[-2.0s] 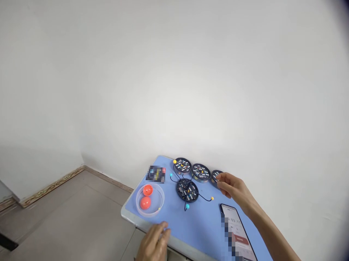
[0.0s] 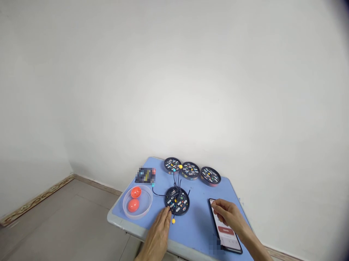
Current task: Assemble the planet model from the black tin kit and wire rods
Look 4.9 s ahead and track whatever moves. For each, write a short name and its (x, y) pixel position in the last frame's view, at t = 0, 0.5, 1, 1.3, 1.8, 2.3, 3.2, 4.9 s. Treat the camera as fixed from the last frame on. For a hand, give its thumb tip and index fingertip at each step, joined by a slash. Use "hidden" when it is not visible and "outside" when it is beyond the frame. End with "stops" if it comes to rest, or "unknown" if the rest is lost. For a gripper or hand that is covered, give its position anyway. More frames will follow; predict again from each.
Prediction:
black round planet model base with wire rods: (177, 201) (177, 200) (177, 202) (176, 202) (170, 198) (170, 198) (166, 204) (166, 204)
small teal planet bead: hidden (209, 199) (203, 201) (199, 200) (192, 196) (187, 193) hidden hidden
right hand: (211, 203)/(215, 213) (209, 198)/(207, 197) (204, 199)/(201, 200) (199, 199)/(198, 198) (194, 195)/(192, 195) (188, 193)/(187, 194) (192, 195)/(187, 203) (196, 196)/(190, 205)

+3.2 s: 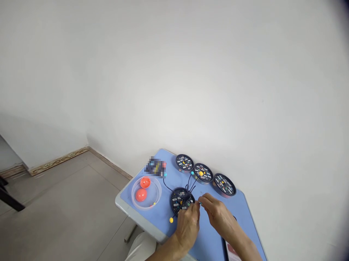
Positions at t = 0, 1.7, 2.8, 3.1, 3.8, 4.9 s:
right hand: (206, 203)/(198, 209) (208, 203)/(200, 211) (190, 199)/(191, 209) (162, 195)/(165, 206) (147, 202)/(148, 194) (146, 194)/(147, 188)

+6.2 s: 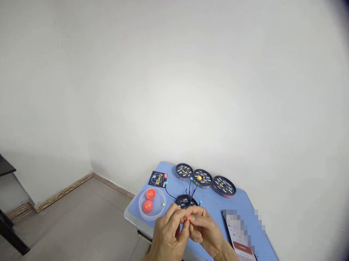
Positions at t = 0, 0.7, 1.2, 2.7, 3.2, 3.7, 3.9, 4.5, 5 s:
small red planet bead: (188, 217) (185, 217) hidden (182, 192) stops
left hand: (185, 217)/(192, 218) (182, 220)/(184, 223) (178, 222)/(175, 238) (177, 201)/(179, 197) (178, 199)/(181, 196) (179, 197)/(184, 200) (180, 196)/(185, 203) (180, 198)/(184, 198) (180, 198)/(184, 198)
right hand: (189, 217)/(184, 220) (184, 217)/(185, 226) (182, 228)/(175, 228) (180, 189)/(181, 192) stops

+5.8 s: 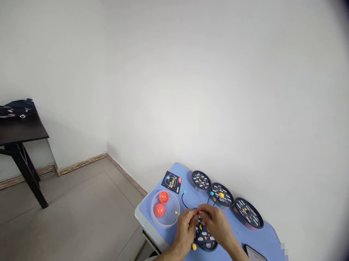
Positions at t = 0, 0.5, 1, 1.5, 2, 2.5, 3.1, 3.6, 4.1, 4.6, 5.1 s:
left hand: (198, 213)/(204, 219) (198, 212)/(203, 219) (199, 213)/(199, 225) (198, 214)/(198, 227) (199, 214)/(199, 226) (199, 214)/(200, 225) (188, 221)/(193, 215) (163, 226)/(165, 215) (163, 226)/(166, 217) (161, 224)/(165, 216) (168, 224)/(165, 223)
right hand: (202, 213)/(197, 217) (202, 211)/(196, 216) (206, 217)/(198, 221) (208, 217)/(199, 220) (204, 216)/(199, 219) (203, 215)/(200, 217) (210, 208)/(208, 215) (175, 209)/(174, 209) unknown

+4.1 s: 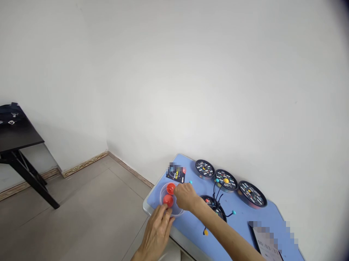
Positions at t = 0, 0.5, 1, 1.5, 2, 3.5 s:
tiny yellow planet bead: hidden hidden hidden (238, 198) (252, 207) (233, 191)
left hand: (172, 216)/(174, 207) (170, 214)/(173, 206) (177, 214)/(174, 212) (174, 210)/(174, 220) (201, 209)/(205, 211) (212, 190)/(215, 193)

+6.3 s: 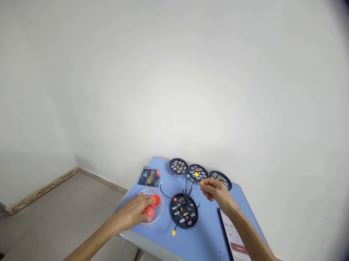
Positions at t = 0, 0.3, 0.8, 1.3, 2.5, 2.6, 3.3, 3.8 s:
tiny yellow planet bead: (201, 185) (200, 185) (195, 184) (161, 203) hidden hidden hidden hidden
yellow ringed planet piece: hidden (140, 208) (142, 204) (144, 200) (153, 191) (152, 191) (183, 175) (201, 179)
right hand: (201, 186)/(201, 188) (201, 186)/(201, 188) (196, 186)/(197, 189) (164, 204)/(160, 209) (153, 222)/(150, 222) (153, 223)/(150, 223) (183, 170)/(183, 179) (201, 174)/(201, 178)

